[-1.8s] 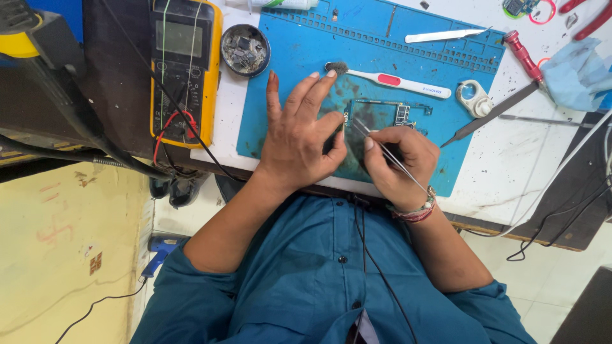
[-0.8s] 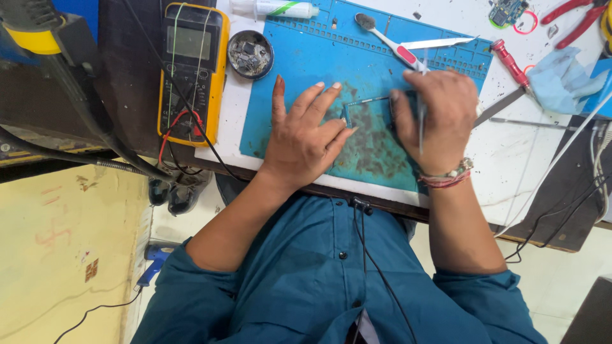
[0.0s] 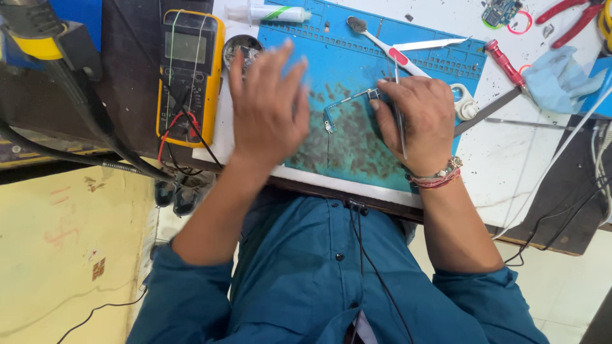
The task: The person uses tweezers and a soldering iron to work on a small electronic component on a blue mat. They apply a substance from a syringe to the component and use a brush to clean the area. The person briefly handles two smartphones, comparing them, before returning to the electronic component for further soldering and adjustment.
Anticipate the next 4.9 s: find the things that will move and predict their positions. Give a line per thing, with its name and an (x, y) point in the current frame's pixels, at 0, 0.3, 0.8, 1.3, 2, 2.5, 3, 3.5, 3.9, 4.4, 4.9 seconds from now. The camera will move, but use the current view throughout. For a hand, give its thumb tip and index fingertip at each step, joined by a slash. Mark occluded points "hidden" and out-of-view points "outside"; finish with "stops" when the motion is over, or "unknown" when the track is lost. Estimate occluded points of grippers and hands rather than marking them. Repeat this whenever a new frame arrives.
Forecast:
metal tweezers: (400, 110) (419, 114) (447, 114) (418, 138) (411, 137) (419, 144) (375, 159) (368, 159) stops
flux syringe with green label: (272, 14) (300, 18) (343, 57) (340, 93) (341, 94) (327, 40) (296, 59) stops
left hand: (305, 90)/(302, 59) (283, 32)/outside (314, 66)/(335, 34) (333, 97)/(339, 74) (333, 99)/(342, 75) (309, 67)/(327, 26) (326, 146)/(322, 128) (328, 144)/(326, 131) stops
right hand: (378, 104)/(382, 85) (405, 96)/(418, 78) (420, 93)/(429, 79) (393, 123)/(399, 111) (383, 123)/(389, 112) (400, 134)/(406, 120) (357, 150)/(361, 139) (355, 153)/(356, 144) stops

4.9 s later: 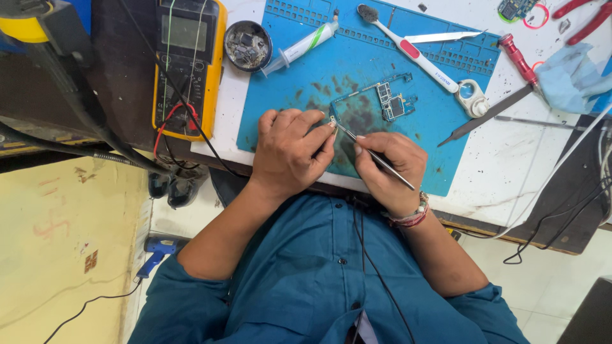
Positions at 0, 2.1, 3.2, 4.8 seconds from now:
metal tweezers: (376, 157) (515, 36) stops
phone circuit board: (386, 97) (354, 93) (388, 102) (385, 97)
soldering iron: hidden (374, 3) (427, 221) (391, 172)
left hand: (331, 139)/(331, 127) (334, 153)/(339, 133) (329, 148)/(331, 131) (328, 147)/(331, 128)
right hand: (361, 147)/(363, 140) outside (403, 203)/(405, 195) (364, 154)/(371, 151)

